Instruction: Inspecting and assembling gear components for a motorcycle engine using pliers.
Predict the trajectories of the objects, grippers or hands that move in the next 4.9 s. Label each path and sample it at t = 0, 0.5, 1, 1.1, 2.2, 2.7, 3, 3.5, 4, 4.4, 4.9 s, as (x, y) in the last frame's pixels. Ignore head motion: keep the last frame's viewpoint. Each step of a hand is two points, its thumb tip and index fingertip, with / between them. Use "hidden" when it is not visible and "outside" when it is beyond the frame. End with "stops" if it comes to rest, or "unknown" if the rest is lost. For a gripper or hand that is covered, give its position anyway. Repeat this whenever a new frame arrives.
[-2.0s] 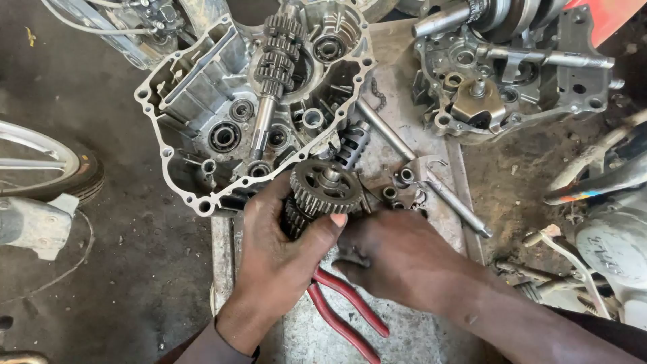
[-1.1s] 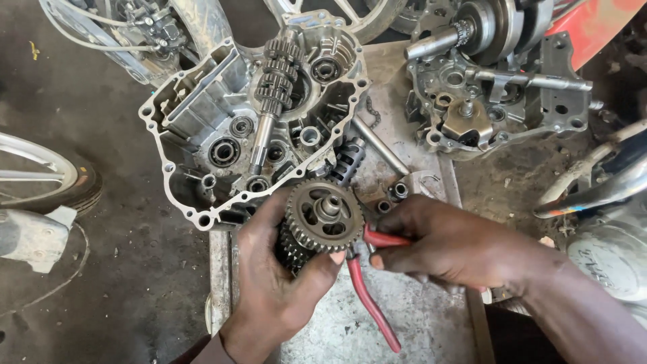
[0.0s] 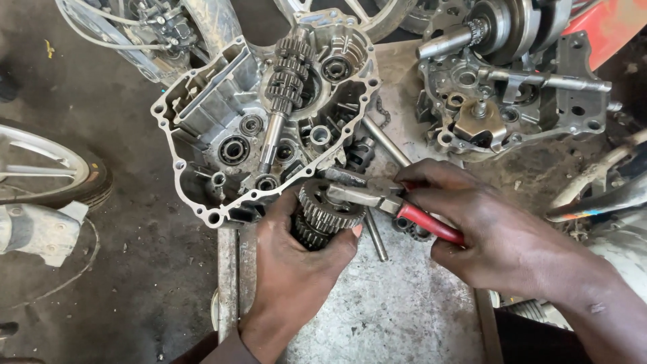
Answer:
red-handled pliers: (402, 205) (403, 208) (403, 205) (405, 205) (403, 206) (404, 199) (416, 199) (418, 208) (420, 212) (430, 211) (418, 217)
left hand: (355, 237)/(349, 193) (357, 238)/(357, 202) (357, 241)/(348, 192) (355, 241)/(349, 196) (366, 237)/(350, 192) (364, 232)/(351, 189) (365, 233)/(348, 195) (358, 226)/(312, 173) (361, 226)/(329, 187) (374, 234)/(286, 169) (354, 230)/(300, 178)
right hand: (444, 248)/(403, 231) (447, 250)/(408, 231) (447, 253)/(399, 224) (452, 245)/(404, 218) (442, 241)/(403, 224) (442, 226)/(412, 206) (445, 227)/(450, 227) (454, 240)/(448, 232) (456, 243)/(464, 244) (462, 236)/(476, 249) (452, 247)/(468, 249)

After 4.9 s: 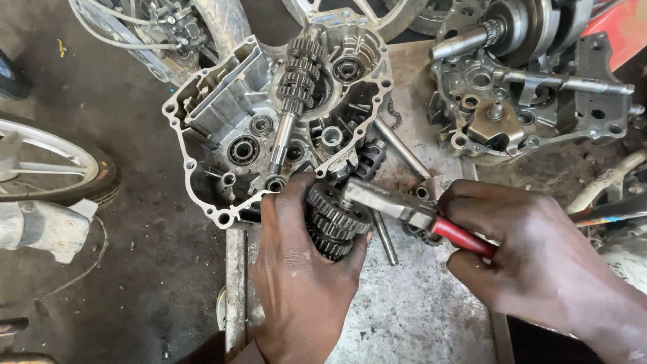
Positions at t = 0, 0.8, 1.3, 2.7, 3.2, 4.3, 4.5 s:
red-handled pliers: (430, 220) (420, 220) (415, 222) (415, 230) (427, 227) (432, 233) (433, 232)
left hand: (364, 233)/(310, 179) (358, 227)/(299, 175) (352, 231)/(302, 175) (347, 221)/(323, 189) (357, 236)/(330, 193) (362, 248)/(330, 205) (362, 244)/(330, 203)
right hand: (465, 252)/(482, 254) (449, 255)/(466, 262) (447, 257)/(468, 261) (452, 263)/(474, 267) (462, 260)/(485, 260) (475, 264)/(493, 268) (469, 263)/(493, 267)

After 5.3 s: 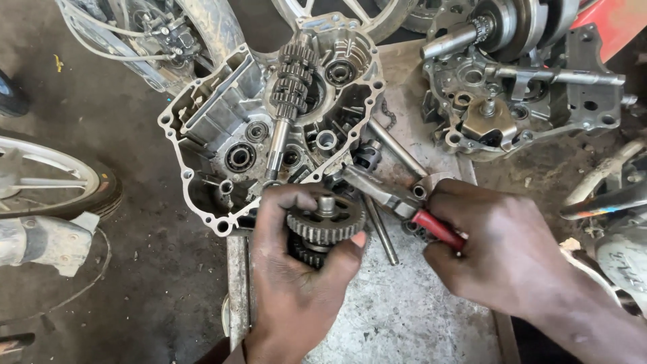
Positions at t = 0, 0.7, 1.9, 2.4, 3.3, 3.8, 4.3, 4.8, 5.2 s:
transmission shaft with stacked gears and large end gear: (320, 232) (330, 231) (343, 233) (349, 229) (348, 225) (353, 225) (361, 231) stops
red-handled pliers: (413, 211) hidden (380, 284) stops
left hand: (358, 246)/(319, 209) (367, 237)/(329, 205) (362, 261)/(327, 190) (367, 247)/(328, 189) (369, 247)/(338, 201) (375, 241)/(349, 211) (362, 234)/(364, 207) (359, 241)/(347, 208) (361, 239)/(354, 207)
right hand: (445, 245)/(452, 251) (354, 309)/(362, 290) (425, 176)/(380, 168) (423, 183)/(384, 176) (395, 229)/(374, 190) (393, 240)/(373, 190) (408, 242)/(374, 187) (401, 243)/(368, 188) (414, 236)/(381, 155)

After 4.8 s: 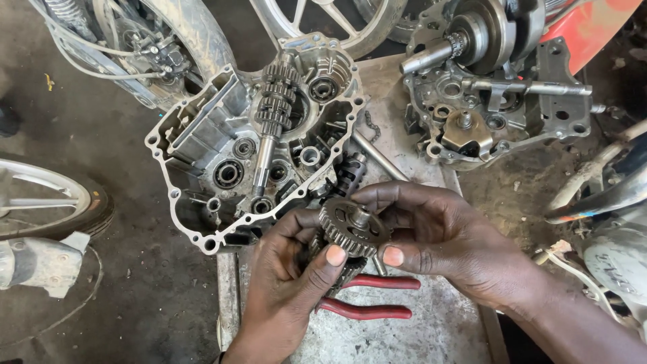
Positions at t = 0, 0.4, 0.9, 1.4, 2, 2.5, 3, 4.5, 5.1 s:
transmission shaft with stacked gears and large end gear: (344, 245) (343, 244) (342, 262) (342, 257) (322, 250) (319, 250) (333, 254) (346, 269) (344, 275)
small steel pinion gear: hidden hidden hidden hidden (419, 242) (419, 242) (420, 245) (371, 229) (366, 247)
left hand: (344, 255)/(333, 221) (344, 253)/(339, 221) (321, 271)/(338, 235) (331, 256)/(344, 237) (302, 250)/(308, 215) (305, 239)/(306, 221) (323, 248)/(322, 221) (329, 265)/(333, 249) (336, 275)/(356, 242)
right hand: (382, 256)/(351, 202) (392, 250)/(361, 170) (379, 274)/(344, 207) (383, 264)/(347, 206) (404, 186)/(391, 177) (429, 234)/(412, 227) (414, 262)/(421, 239) (380, 250)/(360, 218) (372, 261)/(342, 227)

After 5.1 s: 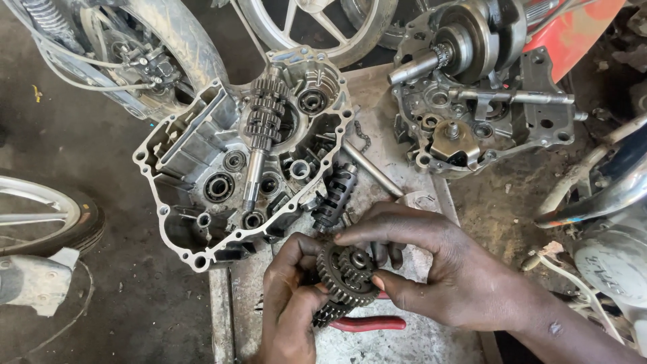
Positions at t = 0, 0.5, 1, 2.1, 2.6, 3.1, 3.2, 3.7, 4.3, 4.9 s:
transmission shaft with stacked gears and large end gear: (337, 288) (329, 284) (313, 276) (295, 277) (295, 274) (294, 276) (296, 277) (294, 279) (304, 276) (313, 270)
small steel pinion gear: (356, 263) (370, 234) hidden hidden hidden hidden hidden hidden (375, 261) (375, 261)
large slotted steel gear: hidden hidden (329, 265) (329, 265) (329, 265) (329, 265) (329, 265) (338, 260) (355, 198) (353, 197)
left hand: (328, 289)/(348, 254) (309, 281)/(324, 256) (293, 273)/(296, 252) (273, 261)/(276, 236) (275, 261)/(286, 238) (278, 255)/(295, 234) (279, 256)/(297, 237) (274, 256)/(300, 239) (280, 259)/(316, 242) (289, 253)/(308, 239)
right hand: (363, 275)/(333, 242) (377, 254)/(361, 222) (370, 288)/(383, 273) (363, 289)/(357, 264) (357, 295)/(351, 270) (354, 285)/(350, 263) (352, 283)/(347, 263) (347, 275)/(342, 254) (387, 185)/(379, 189) (365, 192)/(361, 190)

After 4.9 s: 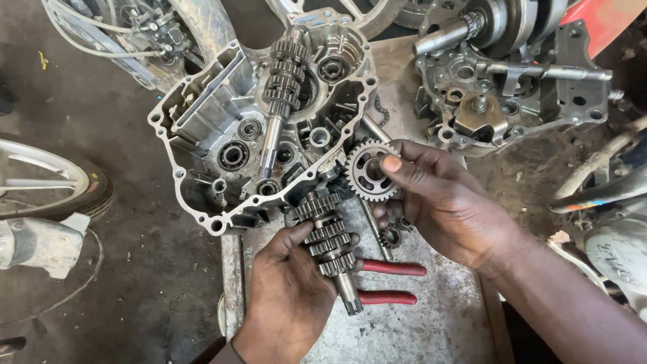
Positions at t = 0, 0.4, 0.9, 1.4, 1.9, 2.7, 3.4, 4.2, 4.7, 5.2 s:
transmission shaft with stacked gears and large end gear: (329, 243) (332, 240) (337, 248) (335, 248) (320, 246) (342, 214) (334, 215) (336, 210) (333, 214) (339, 215)
large slotted steel gear: (374, 170) (380, 177) (411, 165) (400, 190) (388, 314) (427, 196) (428, 187) (418, 183) (405, 192) (384, 206)
left hand: (305, 224)/(324, 212) (315, 231)/(317, 228) (297, 229)/(330, 193) (290, 215)/(331, 203) (275, 211)/(327, 198) (295, 179)/(348, 162) (293, 181)/(339, 159) (294, 195)/(331, 167) (293, 203)/(322, 171) (294, 211)/(318, 175)
right hand: (388, 165)/(383, 163) (381, 184)/(379, 181) (413, 173)/(398, 168) (416, 213)/(392, 197) (423, 281)/(381, 261) (433, 231)/(407, 213) (428, 226)/(409, 206) (418, 225)/(402, 203) (411, 223)/(399, 201) (404, 217)/(393, 197)

